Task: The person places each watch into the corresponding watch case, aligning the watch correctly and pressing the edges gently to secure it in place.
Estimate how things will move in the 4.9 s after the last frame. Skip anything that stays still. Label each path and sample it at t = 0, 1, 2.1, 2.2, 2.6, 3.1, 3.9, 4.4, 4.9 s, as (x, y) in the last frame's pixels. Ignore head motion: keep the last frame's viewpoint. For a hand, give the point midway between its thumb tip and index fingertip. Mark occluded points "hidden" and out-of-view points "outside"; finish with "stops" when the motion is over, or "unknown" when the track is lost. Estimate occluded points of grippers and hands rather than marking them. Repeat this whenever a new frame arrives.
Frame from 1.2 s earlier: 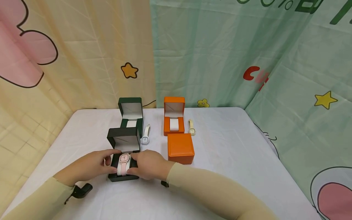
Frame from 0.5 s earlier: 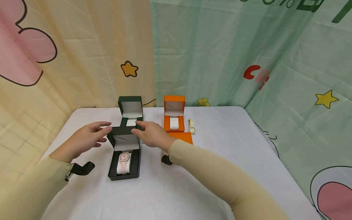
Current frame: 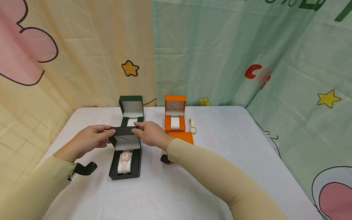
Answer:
left hand: (113, 131) (113, 138) (112, 145) (112, 146) (112, 149) (112, 155) (112, 163) (115, 160) (115, 160)
right hand: (130, 127) (129, 137) (127, 144) (127, 145) (128, 149) (127, 153) (129, 160) (131, 158) (131, 158)

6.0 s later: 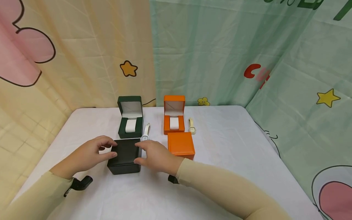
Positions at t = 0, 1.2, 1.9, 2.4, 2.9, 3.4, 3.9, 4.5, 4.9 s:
white wristwatch: (145, 136) (145, 136) (145, 136) (143, 131) (143, 132) (140, 132) (140, 132) (141, 128) (136, 115)
left hand: (115, 151) (124, 123) (126, 125) stops
right hand: (133, 153) (146, 133) (150, 131) (150, 131) (145, 134) (144, 139) (143, 138) (143, 134) (141, 123)

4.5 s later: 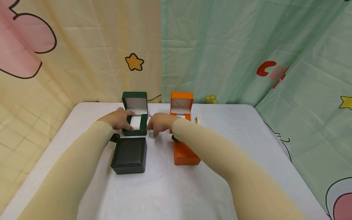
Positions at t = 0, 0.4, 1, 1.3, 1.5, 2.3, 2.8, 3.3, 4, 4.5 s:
white wristwatch: (151, 133) (148, 121) (144, 112) (147, 109) (149, 109) (156, 114) (160, 115) (165, 114) stops
white watch cushion: (135, 123) (135, 123) (135, 123) (135, 122) (135, 120) (143, 118) (150, 117) (154, 115) (157, 113) (157, 113)
left hand: (132, 123) (132, 123) (132, 123) (132, 123) (131, 121) (138, 119) (146, 119) (149, 116) (152, 114) (153, 115)
right hand: (149, 133) (146, 121) (144, 112) (147, 108) (149, 109) (157, 114) (158, 115) (163, 114) stops

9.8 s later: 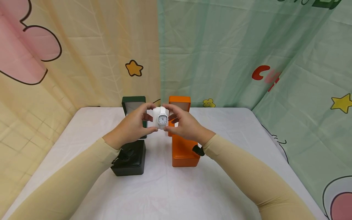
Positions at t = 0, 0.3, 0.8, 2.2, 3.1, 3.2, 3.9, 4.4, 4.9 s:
white wristwatch: (162, 119) (163, 119) (163, 120) (163, 121) (163, 121) (163, 121) (160, 119) (152, 118) (139, 115)
white watch cushion: (160, 117) (160, 118) (161, 118) (162, 119) (162, 120) (162, 120) (160, 118) (151, 118) (138, 116)
left hand: (156, 119) (156, 120) (156, 121) (158, 121) (158, 122) (158, 122) (155, 121) (147, 118) (134, 116)
right hand: (162, 117) (161, 118) (162, 119) (163, 120) (161, 121) (161, 121) (161, 119) (152, 119) (139, 116)

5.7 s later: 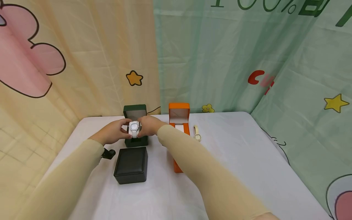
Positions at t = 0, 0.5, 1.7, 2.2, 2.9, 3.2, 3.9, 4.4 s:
white watch cushion: (134, 129) (135, 132) (136, 134) stops

